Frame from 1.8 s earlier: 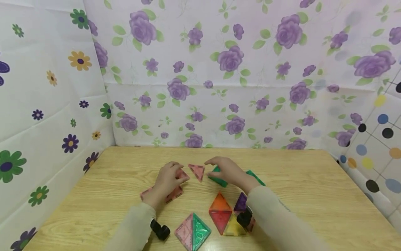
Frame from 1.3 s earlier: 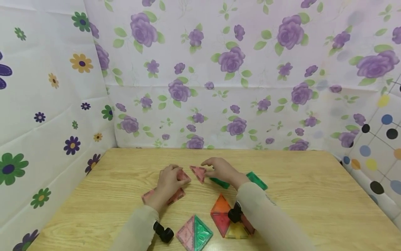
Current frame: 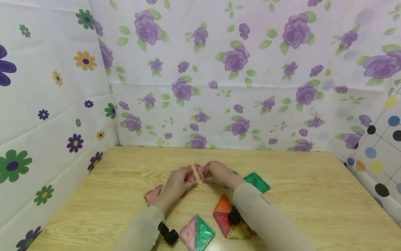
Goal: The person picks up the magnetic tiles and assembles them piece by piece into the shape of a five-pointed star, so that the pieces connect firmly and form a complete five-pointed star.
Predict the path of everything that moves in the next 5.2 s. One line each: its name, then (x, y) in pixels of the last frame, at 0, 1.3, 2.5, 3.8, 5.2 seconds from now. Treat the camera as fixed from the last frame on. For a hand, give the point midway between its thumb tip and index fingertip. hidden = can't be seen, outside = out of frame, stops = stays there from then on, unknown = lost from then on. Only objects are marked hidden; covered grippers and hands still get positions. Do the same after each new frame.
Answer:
pink triangle tile: (180, 195) (180, 195) (180, 195) (182, 193) (192, 200)
pink triangle tile: (152, 195) (152, 195) hidden (155, 198) (176, 200)
left hand: (193, 174) (195, 172) (178, 179) (160, 198) (179, 201)
right hand: (201, 176) (200, 174) (188, 184) (185, 196) (196, 199)

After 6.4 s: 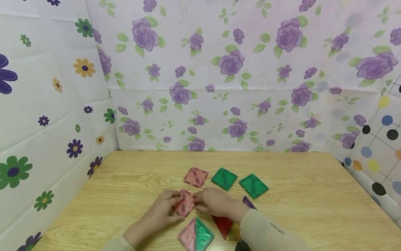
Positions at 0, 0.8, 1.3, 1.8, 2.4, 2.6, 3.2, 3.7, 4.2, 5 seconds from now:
multicolored five-triangle tile assembly: (231, 222) (231, 222) (231, 222) (231, 222) (231, 222) (231, 222) (235, 217) stops
left hand: (182, 205) (185, 195) (199, 194) (212, 204) (219, 214) (221, 219) (225, 223) (222, 219) stops
right hand: (192, 203) (194, 193) (206, 187) (221, 191) (236, 201) (243, 205) (249, 210) (250, 214) (249, 217) (249, 212)

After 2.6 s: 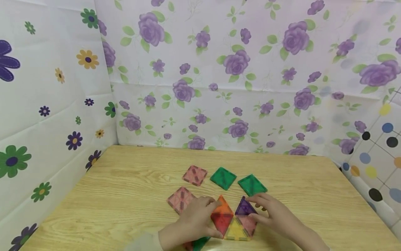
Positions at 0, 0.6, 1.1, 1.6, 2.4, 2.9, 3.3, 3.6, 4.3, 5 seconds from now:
multicolored five-triangle tile assembly: (234, 218) (238, 217) (238, 216) (238, 216) (238, 216) (239, 216) (240, 216) (240, 216) (240, 214) (242, 212)
left hand: (220, 218) (224, 222) (221, 219) (220, 218) (220, 217) (222, 215) (220, 205) (218, 205) (216, 203) (215, 200)
right hand: (243, 205) (248, 211) (249, 215) (248, 217) (248, 212) (250, 209) (250, 206) (250, 205) stops

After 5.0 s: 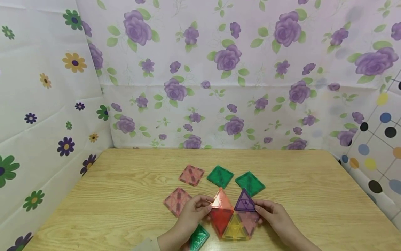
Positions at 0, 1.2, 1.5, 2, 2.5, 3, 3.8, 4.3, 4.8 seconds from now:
left hand: (211, 200) (214, 202) (216, 203) (221, 208) (224, 212) (224, 214) (223, 209) (221, 191) (227, 178)
right hand: (249, 201) (244, 203) (243, 204) (242, 205) (242, 206) (242, 208) (242, 209) (246, 196) (251, 183)

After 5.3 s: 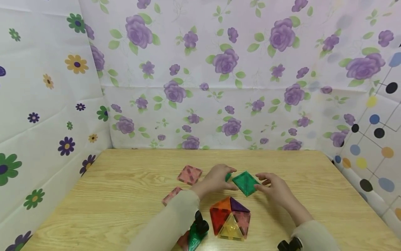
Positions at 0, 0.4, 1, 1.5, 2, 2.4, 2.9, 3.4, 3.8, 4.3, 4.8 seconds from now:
green two-triangle tile square: (246, 183) (247, 183) (247, 183) (246, 182) (246, 181) (245, 180) (244, 183) (244, 189) (244, 191) (243, 193) (243, 196)
left hand: (235, 178) (238, 182) (240, 184) (241, 182) (240, 180) (236, 171) (233, 172) (234, 176) (235, 179) (236, 182) (238, 184)
right hand: (251, 179) (251, 181) (249, 184) (251, 180) (253, 178) (252, 177) (251, 181) (251, 187) (251, 191) (250, 194) (248, 195)

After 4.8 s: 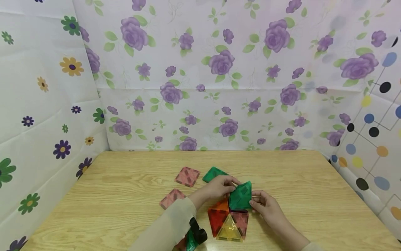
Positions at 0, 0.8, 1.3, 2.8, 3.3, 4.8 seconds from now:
left hand: (235, 185) (234, 188) (233, 188) (214, 172) (211, 173) (212, 179)
right hand: (246, 196) (244, 195) (243, 195) (237, 165) (227, 162) (221, 173)

